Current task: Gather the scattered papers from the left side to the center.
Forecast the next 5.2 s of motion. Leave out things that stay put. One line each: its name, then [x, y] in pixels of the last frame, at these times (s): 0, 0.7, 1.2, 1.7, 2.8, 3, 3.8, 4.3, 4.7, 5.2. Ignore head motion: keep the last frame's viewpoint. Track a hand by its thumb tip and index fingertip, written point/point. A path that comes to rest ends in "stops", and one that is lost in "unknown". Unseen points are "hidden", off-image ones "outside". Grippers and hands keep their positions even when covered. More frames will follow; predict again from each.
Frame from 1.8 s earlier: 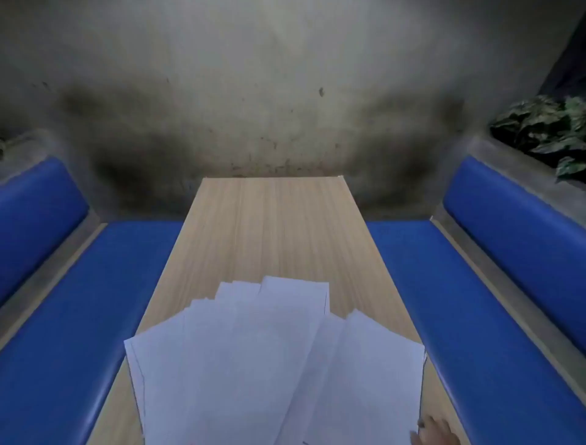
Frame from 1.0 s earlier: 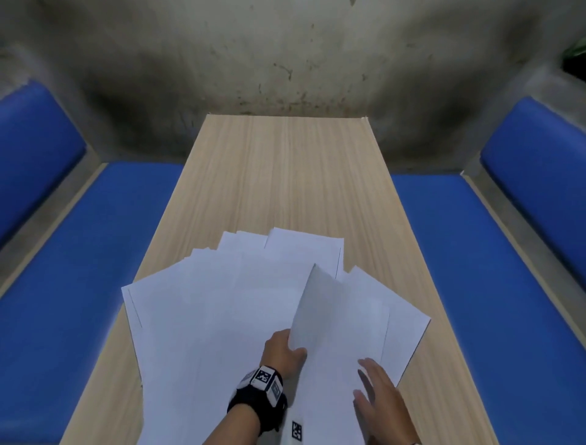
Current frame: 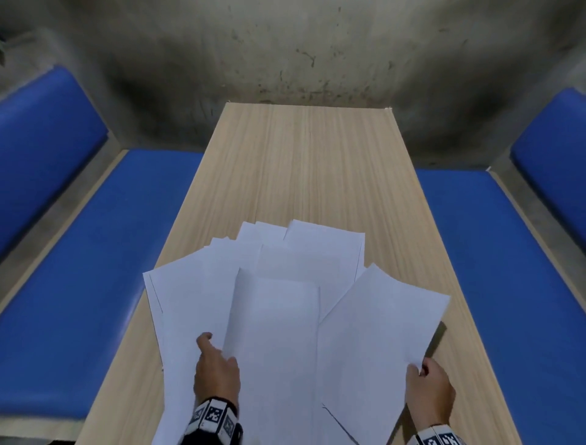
stack of white paper sheets: [316, 349] [315, 338] [339, 361] [330, 359] [332, 358] [330, 359] [328, 353] [327, 347] stops
left hand: [228, 359]/[214, 339] [266, 320]/[264, 304] [302, 350]/[301, 331] [219, 370]/[173, 374] [255, 315]/[255, 313] [247, 318]/[242, 305] [205, 319]/[205, 314] [193, 315]/[193, 307] [212, 324]/[205, 316] [183, 286]/[178, 289]
right hand: [415, 366]/[409, 371] [386, 360]/[377, 356] [365, 374]/[364, 362] [379, 375]/[374, 362] [393, 377]/[388, 366] [393, 376]/[388, 365] [386, 367]/[380, 359] [383, 362]/[376, 361] [382, 366]/[375, 365] [379, 358]/[369, 350]

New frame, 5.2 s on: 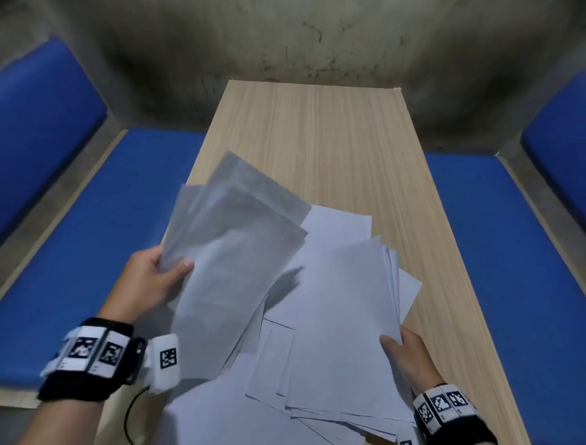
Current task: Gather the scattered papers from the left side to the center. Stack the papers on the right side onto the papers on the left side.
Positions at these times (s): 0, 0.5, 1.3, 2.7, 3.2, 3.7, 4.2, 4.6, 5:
stack of white paper sheets: [339, 326] [327, 332] [323, 345] [331, 351] [349, 337] [341, 344] [337, 343] [334, 342] [331, 342]
left hand: [191, 263]/[186, 266] [286, 300]/[278, 299] [207, 353]/[190, 343] [159, 253]/[161, 252] [223, 236]/[224, 232] [306, 309]/[299, 328] [273, 284]/[256, 278] [248, 289]/[242, 291] [256, 282]/[246, 280]
right hand: [385, 338]/[375, 330] [382, 316]/[371, 327] [367, 352]/[364, 343] [372, 351]/[366, 343] [375, 354]/[367, 344] [368, 353]/[368, 344] [376, 354]/[373, 342] [375, 352]/[371, 342] [372, 348]/[369, 340]

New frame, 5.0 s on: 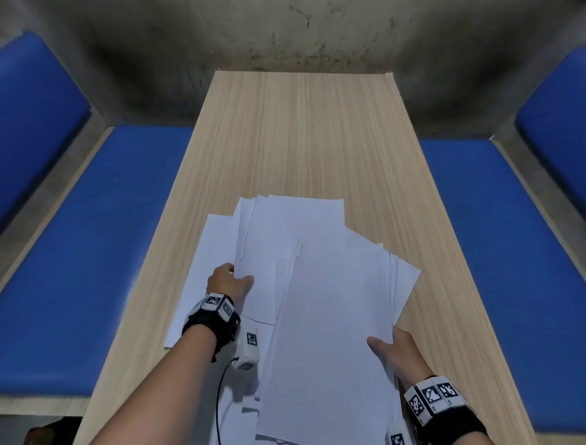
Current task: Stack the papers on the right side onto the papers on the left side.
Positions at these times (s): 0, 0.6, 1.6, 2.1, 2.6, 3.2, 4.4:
left hand: [250, 278]/[241, 276] [178, 233]/[178, 245] [268, 326]/[253, 319] [251, 291]/[253, 298] [258, 288]/[251, 287] [215, 291]/[215, 288] [243, 287]/[243, 290]
right hand: [371, 339]/[367, 331] [370, 340]/[363, 331] [380, 351]/[376, 338] [381, 350]/[379, 337] [381, 349]/[378, 334] [379, 347]/[379, 334] [372, 344]/[368, 333]

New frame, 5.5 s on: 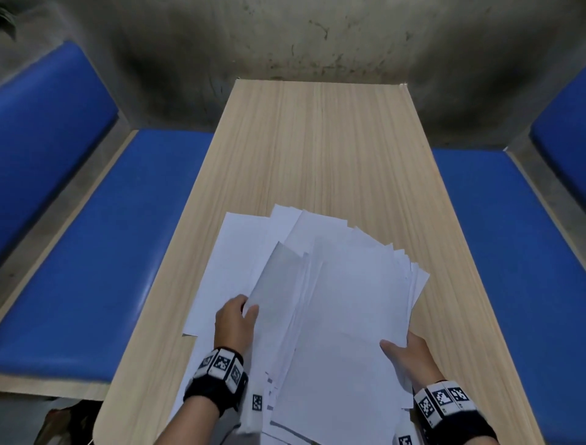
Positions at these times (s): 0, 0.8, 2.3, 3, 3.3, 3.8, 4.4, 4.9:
stack of white paper sheets: [339, 335] [344, 333] [354, 325] [340, 327] [348, 328] [341, 322] [333, 320] [332, 320]
left hand: [254, 306]/[251, 317] [268, 282]/[251, 272] [231, 215]/[232, 212] [295, 311]/[291, 302] [294, 292]/[284, 296] [256, 283]/[254, 289] [219, 290]/[214, 271] [227, 317]/[208, 302]
right hand: [383, 344]/[382, 331] [386, 340]/[383, 331] [374, 339]/[372, 331] [373, 318]/[379, 313] [378, 341]/[376, 326] [383, 338]/[383, 324] [377, 332]/[378, 318] [373, 331]/[373, 317]

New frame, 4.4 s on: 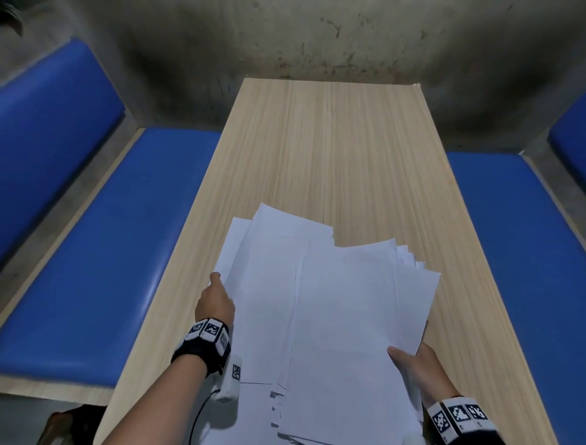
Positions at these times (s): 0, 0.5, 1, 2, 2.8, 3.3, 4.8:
stack of white paper sheets: [343, 335] [342, 335] [340, 336] [349, 340] [340, 328] [345, 332] [343, 322]
left hand: [225, 299]/[220, 279] [232, 328]/[213, 311] [201, 298]/[206, 293] [192, 220]/[194, 197] [290, 309]/[294, 311] [259, 301]/[237, 299] [209, 252]/[213, 244]
right hand: [389, 349]/[390, 333] [386, 348]/[385, 333] [386, 348]/[383, 330] [386, 348]/[380, 335] [381, 333]/[380, 335] [383, 350]/[381, 339] [380, 341]/[376, 329]

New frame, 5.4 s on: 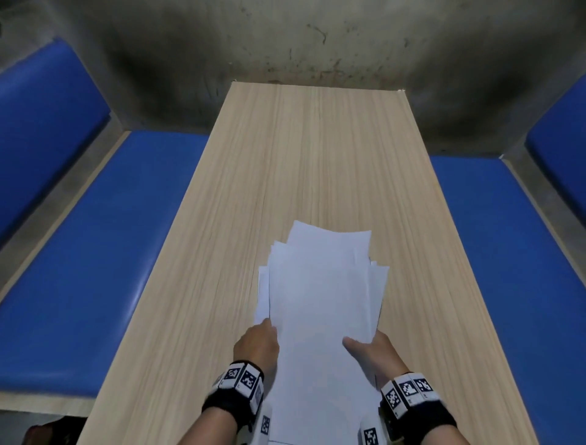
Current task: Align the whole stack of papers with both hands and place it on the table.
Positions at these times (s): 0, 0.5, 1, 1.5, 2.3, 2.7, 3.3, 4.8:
stack of white paper sheets: [320, 335] [320, 325] [341, 230] [342, 246] [332, 273] [337, 238] [327, 277] [318, 304]
left hand: [270, 325]/[269, 336] [293, 317]/[284, 302] [279, 272]/[271, 263] [275, 267]/[269, 256] [276, 276]/[267, 257] [285, 254]/[279, 250] [292, 275]/[278, 254] [282, 308]/[272, 273]
right hand: [342, 336]/[347, 333] [347, 333]/[348, 324] [359, 298]/[362, 283] [359, 296]/[362, 277] [366, 295]/[370, 265] [359, 277]/[367, 261] [361, 295]/[381, 273] [349, 324]/[360, 303]

